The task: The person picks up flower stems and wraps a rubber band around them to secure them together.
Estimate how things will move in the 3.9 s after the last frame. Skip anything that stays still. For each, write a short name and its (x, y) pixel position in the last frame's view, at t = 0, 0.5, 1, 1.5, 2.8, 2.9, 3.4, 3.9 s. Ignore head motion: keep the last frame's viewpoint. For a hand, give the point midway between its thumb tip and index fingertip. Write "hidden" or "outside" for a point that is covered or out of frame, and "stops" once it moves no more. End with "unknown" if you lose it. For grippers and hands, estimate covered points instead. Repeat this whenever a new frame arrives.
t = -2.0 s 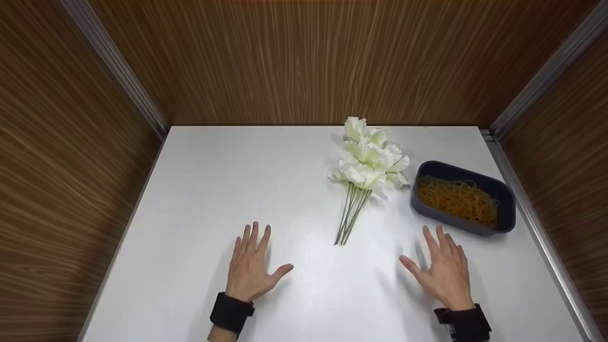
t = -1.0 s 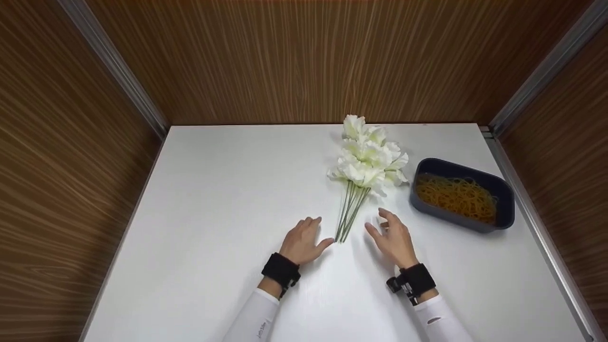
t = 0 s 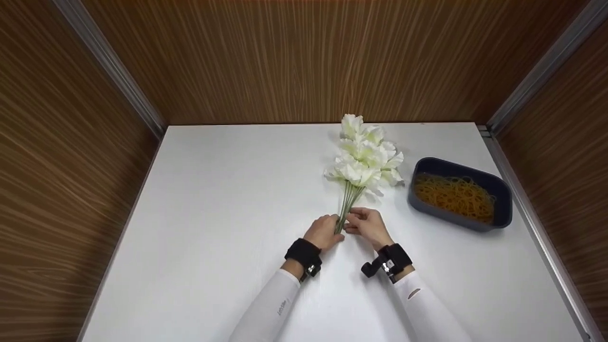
bunch of white flowers: (359, 169) (339, 174) (332, 177) (333, 177) (308, 176) (307, 175) (296, 174) (281, 173)
left hand: (346, 230) (342, 237) (343, 239) (343, 244) (332, 195) (334, 198) (329, 199) (325, 203)
right hand: (352, 211) (342, 218) (335, 224) (336, 229) (334, 233) (335, 233) (332, 228) (333, 234)

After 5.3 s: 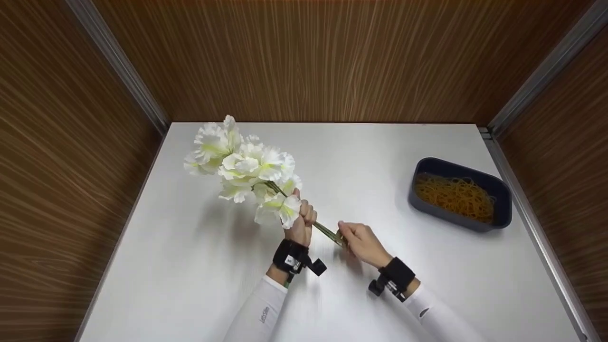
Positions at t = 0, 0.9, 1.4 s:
right hand: (344, 231) (430, 183) (458, 176)

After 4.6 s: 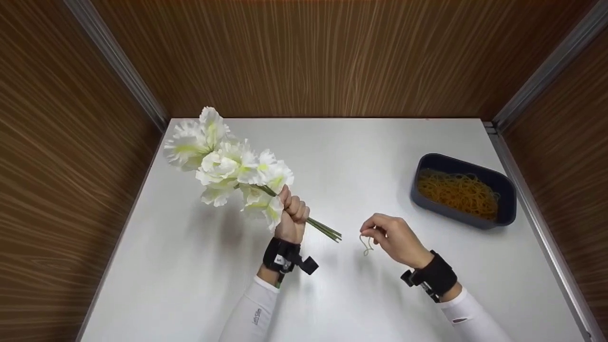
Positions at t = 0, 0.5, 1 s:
yellow rubber band: (366, 245) (350, 244) (342, 244)
right hand: (366, 231) (352, 232) (344, 232)

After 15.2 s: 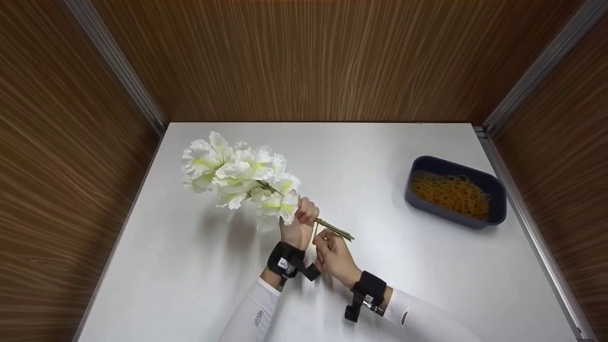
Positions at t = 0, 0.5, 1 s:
right hand: (320, 239) (322, 242) (336, 217)

